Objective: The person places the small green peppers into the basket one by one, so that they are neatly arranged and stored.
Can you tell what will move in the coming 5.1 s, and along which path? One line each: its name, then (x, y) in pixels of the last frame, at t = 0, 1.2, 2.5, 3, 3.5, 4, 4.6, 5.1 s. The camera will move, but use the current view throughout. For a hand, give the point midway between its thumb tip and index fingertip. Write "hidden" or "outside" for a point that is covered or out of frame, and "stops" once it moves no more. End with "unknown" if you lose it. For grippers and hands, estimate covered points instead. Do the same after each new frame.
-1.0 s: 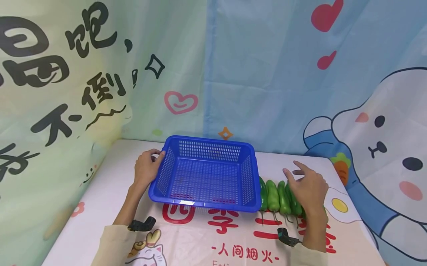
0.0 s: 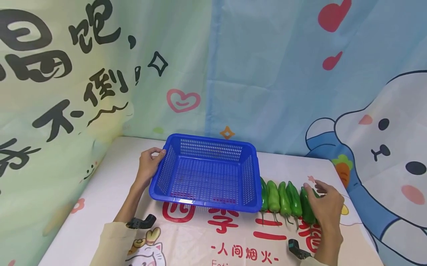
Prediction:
right hand: (312, 181) (322, 197) (323, 199) (323, 199) (324, 200) (327, 200) (330, 199) (330, 195)

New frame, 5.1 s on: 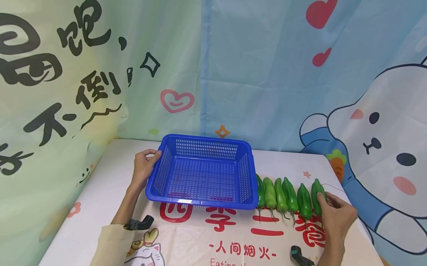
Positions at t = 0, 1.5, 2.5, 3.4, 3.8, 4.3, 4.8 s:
small green pepper: (318, 197) (297, 185) (278, 175) (268, 172) (265, 171) (259, 170) (251, 167)
right hand: (325, 190) (306, 177) (286, 167) (277, 165) (273, 164) (267, 162) (259, 159)

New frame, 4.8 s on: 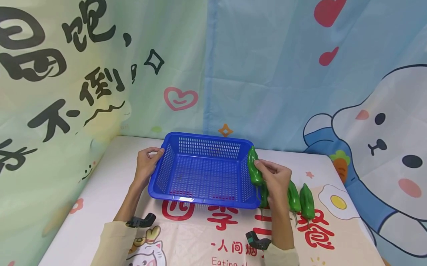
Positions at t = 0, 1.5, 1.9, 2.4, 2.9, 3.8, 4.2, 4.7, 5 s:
small green pepper: (254, 167) (233, 166) (229, 167) (226, 168) (222, 168) (210, 168) (205, 167) (195, 168) (190, 167)
right hand: (262, 159) (241, 160) (239, 161) (236, 162) (231, 163) (220, 163) (213, 162) (204, 162) (200, 162)

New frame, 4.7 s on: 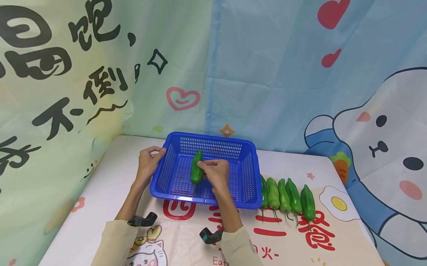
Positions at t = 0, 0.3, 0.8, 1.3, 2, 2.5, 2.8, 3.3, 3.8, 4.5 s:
small green pepper: (197, 168) (192, 167) (184, 167) (179, 167) (175, 167) (176, 173) stops
right hand: (206, 162) (201, 162) (194, 162) (188, 162) (187, 160) (186, 162) (187, 162) (196, 160) (205, 157) (239, 154)

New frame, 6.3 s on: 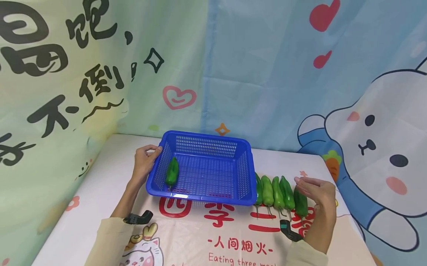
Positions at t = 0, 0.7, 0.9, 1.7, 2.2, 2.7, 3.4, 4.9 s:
right hand: (301, 176) (305, 182) (306, 185) (313, 191) (307, 193) (305, 194) (307, 194) (305, 188)

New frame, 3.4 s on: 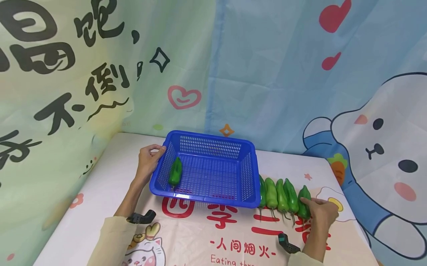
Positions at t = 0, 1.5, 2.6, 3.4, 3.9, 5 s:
small green pepper: (304, 202) (302, 197) (293, 189) (286, 183) (283, 180) (270, 176)
right hand: (311, 198) (310, 192) (300, 183) (294, 176) (291, 175) (277, 170)

